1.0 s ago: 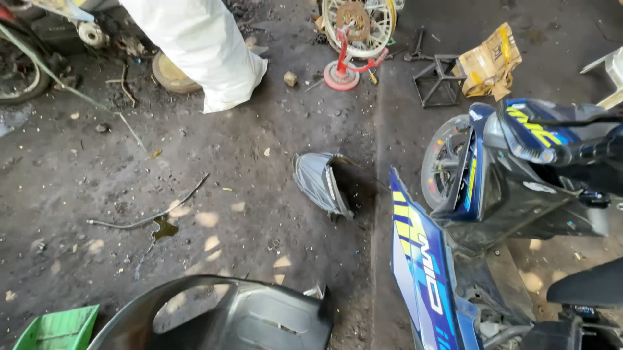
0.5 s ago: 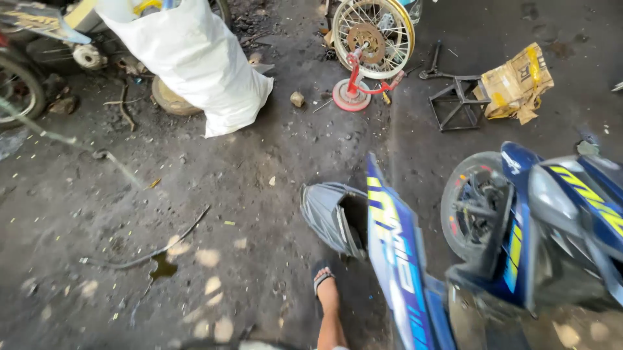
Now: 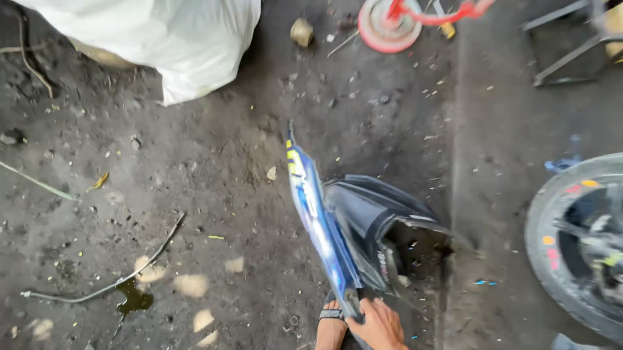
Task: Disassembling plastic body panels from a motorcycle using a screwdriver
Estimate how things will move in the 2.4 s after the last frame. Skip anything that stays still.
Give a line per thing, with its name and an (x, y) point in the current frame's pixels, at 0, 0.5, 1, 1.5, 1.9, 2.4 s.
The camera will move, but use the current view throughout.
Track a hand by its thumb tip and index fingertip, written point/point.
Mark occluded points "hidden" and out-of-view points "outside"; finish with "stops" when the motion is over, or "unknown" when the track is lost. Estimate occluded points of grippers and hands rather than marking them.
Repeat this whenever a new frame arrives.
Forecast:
blue and yellow Mio side panel: (319, 224) (301, 201) (292, 203) (282, 206) (271, 202) (285, 169)
black plastic front fender: (375, 219) (375, 219) (375, 219) (377, 211) (373, 207) (362, 186)
left hand: outside/(324, 331) (344, 297)/(348, 282) (367, 296)/(362, 288) (241, 274)/(244, 273) (312, 213)/(302, 215) (298, 226)/(279, 209)
right hand: (349, 319)/(365, 314) (346, 269)/(355, 270) (353, 266)/(357, 261) (384, 251)/(405, 248) (381, 240)/(383, 246) (371, 214)/(372, 220)

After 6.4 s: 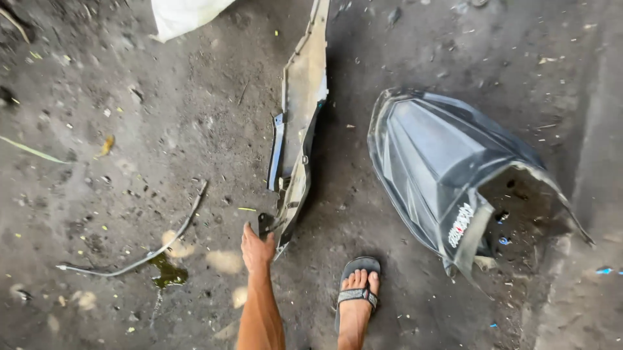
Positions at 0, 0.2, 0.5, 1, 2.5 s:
blue and yellow Mio side panel: (300, 117) (295, 123) (303, 126) (430, 135) (400, 121)
left hand: (272, 236)/(248, 223) (276, 236)/(269, 229) (289, 266)/(273, 259) (364, 265)/(365, 251) (369, 230)/(370, 194)

